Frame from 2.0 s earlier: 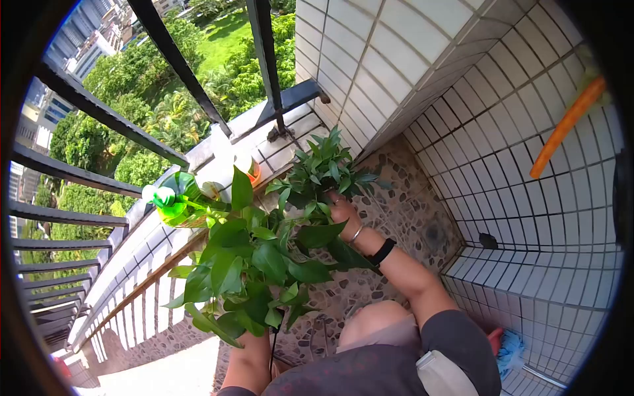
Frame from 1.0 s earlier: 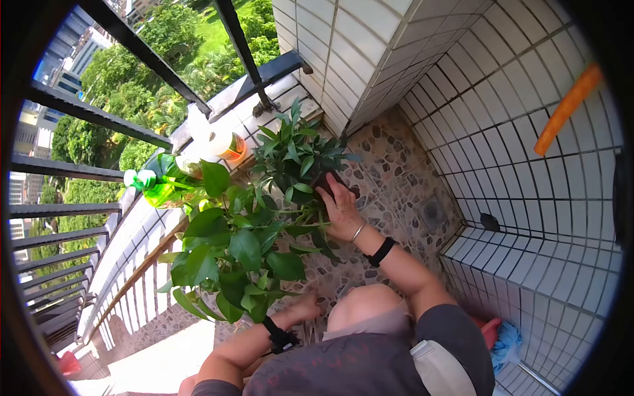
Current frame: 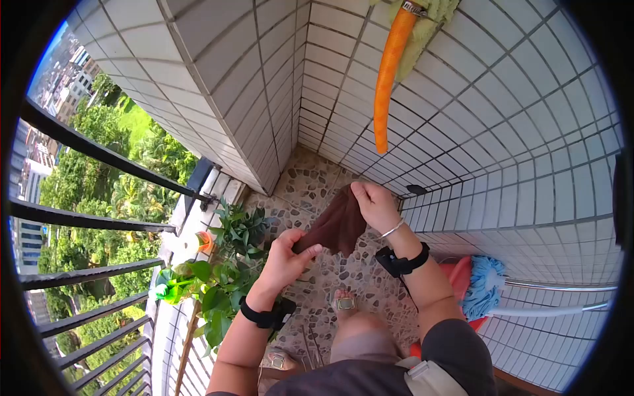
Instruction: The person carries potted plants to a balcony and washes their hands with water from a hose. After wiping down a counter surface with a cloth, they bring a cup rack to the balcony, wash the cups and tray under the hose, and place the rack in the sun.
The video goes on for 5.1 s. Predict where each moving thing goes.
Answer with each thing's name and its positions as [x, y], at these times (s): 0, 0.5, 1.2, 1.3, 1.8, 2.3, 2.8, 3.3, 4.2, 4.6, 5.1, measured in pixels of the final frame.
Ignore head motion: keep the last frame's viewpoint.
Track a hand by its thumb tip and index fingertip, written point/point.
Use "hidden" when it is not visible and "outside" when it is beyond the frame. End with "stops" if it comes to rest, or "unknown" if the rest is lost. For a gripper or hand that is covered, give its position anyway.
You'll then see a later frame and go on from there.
brown cloth: [335, 226] [303, 314] [377, 230] [386, 194] [385, 177] [383, 183] [347, 156] [387, 173] [394, 188] hidden hidden
chrome faucet lever: hidden hidden hidden hidden [530, 12] outside stops
left hand: [317, 247]/[309, 238] [292, 317]/[278, 295] [391, 172]/[374, 185] [386, 142]/[383, 159] [375, 154]/[379, 158] [374, 159]/[375, 166] [373, 159]/[369, 160] [393, 174]/[393, 172] [383, 166]/[380, 173] [375, 161]/[375, 167] [378, 149]/[377, 153]
right hand: [352, 190]/[353, 192] outside outside outside [492, 48]/[476, 38] [390, 152]/[387, 157] [378, 160]/[375, 161] [386, 159]/[380, 167] [387, 162]/[376, 169] [371, 146]/[360, 154] [373, 144]/[366, 157]

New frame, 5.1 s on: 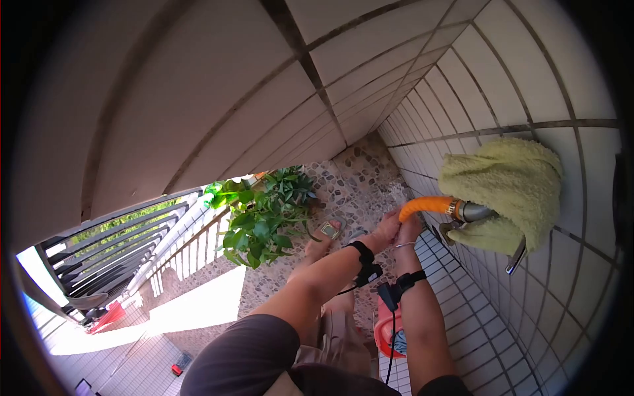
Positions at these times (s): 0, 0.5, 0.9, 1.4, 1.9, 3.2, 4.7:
brown cloth: hidden hidden [401, 225] [391, 219] [415, 218] [395, 220] [297, 259]
left hand: [409, 211]/[411, 208] [409, 208]/[404, 203] [414, 207]/[410, 208] [386, 214]/[390, 199] [407, 222]/[406, 212] [393, 232]/[397, 211] [306, 265]/[294, 249]
right hand: [410, 203]/[402, 204] [408, 208]/[400, 207] [401, 221]/[408, 209] [385, 218]/[388, 214] [419, 216]/[432, 209] [401, 217]/[402, 212] [308, 222]/[287, 238]

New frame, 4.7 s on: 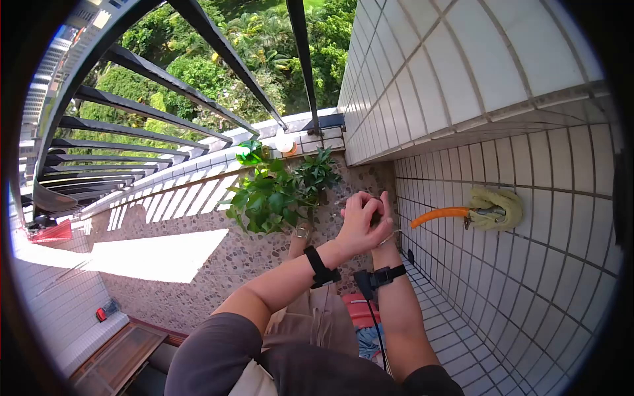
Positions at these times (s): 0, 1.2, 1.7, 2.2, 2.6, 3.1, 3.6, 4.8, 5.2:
brown cloth: [375, 217] hidden hidden [357, 222] [387, 243] [416, 226] [401, 234] [375, 213] hidden
chrome faucet lever: [494, 211] [494, 211] [494, 211] [494, 211] [496, 214] [504, 230] [494, 211] stops
left hand: [387, 221]/[379, 209] [183, 182]/[187, 182] [242, 150]/[252, 156] [352, 210]/[350, 211] [392, 231]/[387, 227] [416, 224]/[416, 217] [400, 219]/[400, 224] [378, 206]/[380, 199] [313, 156]/[312, 157]
right hand: [391, 195]/[370, 201] [215, 188]/[221, 197] [255, 162]/[263, 173] [357, 208]/[365, 189] [498, 216]/[517, 212] [504, 232]/[521, 217] [403, 225]/[395, 223] [399, 204]/[378, 209] [328, 152]/[311, 160]

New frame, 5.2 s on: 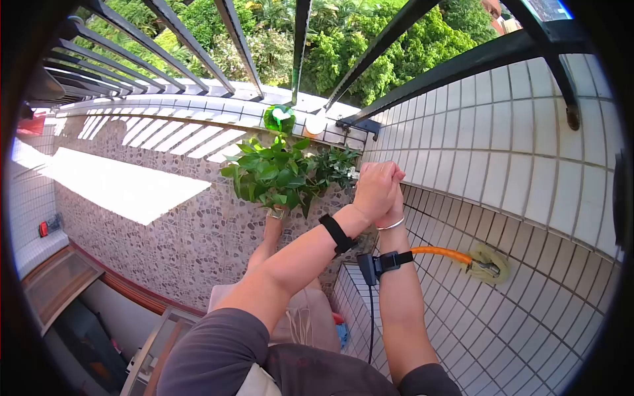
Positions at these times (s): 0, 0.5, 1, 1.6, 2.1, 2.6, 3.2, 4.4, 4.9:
brown cloth: hidden hidden hidden hidden [155, 258] [134, 318] [128, 348] hidden hidden
left hand: [401, 173]/[398, 173] [264, 136]/[263, 136] [200, 145]/[203, 142] [184, 141]/[188, 151] [150, 262]/[141, 233] [152, 345]/[154, 343] [124, 351]/[126, 349] [115, 358]/[117, 356] unknown
right hand: [399, 169]/[381, 169] [258, 138]/[246, 144] [225, 152]/[228, 147] [207, 150]/[226, 164] [336, 177]/[320, 181] [344, 321]/[352, 317] [165, 250]/[173, 242] [81, 309]/[81, 304] unknown

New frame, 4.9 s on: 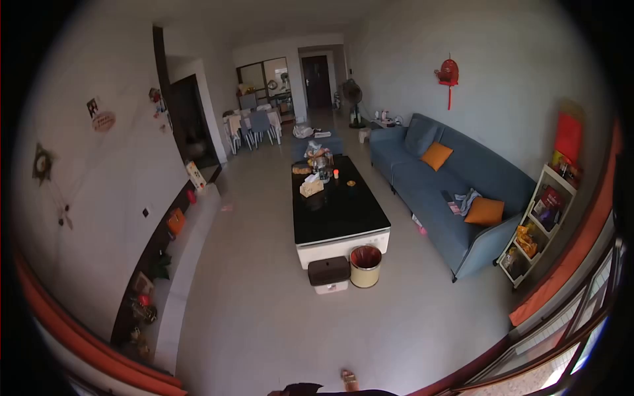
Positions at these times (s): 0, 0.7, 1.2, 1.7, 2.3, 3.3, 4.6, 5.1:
brown cloth: hidden [219, 311] [214, 217] [186, 207] [172, 211] [177, 249] [165, 276] [159, 296]
potted plant with long glossy leaves: [160, 265] [160, 265] [160, 265] [160, 265] [160, 265] [160, 268] [152, 287] [156, 293]

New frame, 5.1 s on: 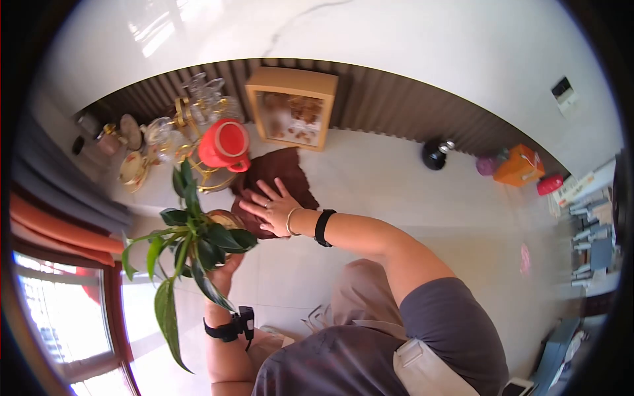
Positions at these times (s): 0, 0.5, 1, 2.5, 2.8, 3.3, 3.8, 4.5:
brown cloth: [274, 188] [458, 208] [433, 277] [435, 148] [451, 153] [465, 187] [472, 216] [474, 217]
potted plant with long glossy leaves: [205, 241] [309, 213] [420, 185] [425, 181] stops
round black ornament with silver balls: [435, 153] [435, 153] [435, 153] [431, 158] [440, 164] [444, 193] [441, 248] [441, 206]
left hand: [242, 248]/[209, 227] [325, 228]/[310, 201] [404, 185]/[414, 180] [345, 202]/[347, 198] [385, 259]/[381, 258] [451, 224]/[443, 204] [444, 238]/[444, 223] [455, 214]/[457, 206]
right hand: [265, 219]/[250, 195] [458, 229]/[460, 207] [447, 273]/[446, 269] [440, 155]/[438, 142] [457, 156]/[463, 145] [470, 188]/[471, 180] [482, 225]/[469, 217] [457, 232]/[475, 216]

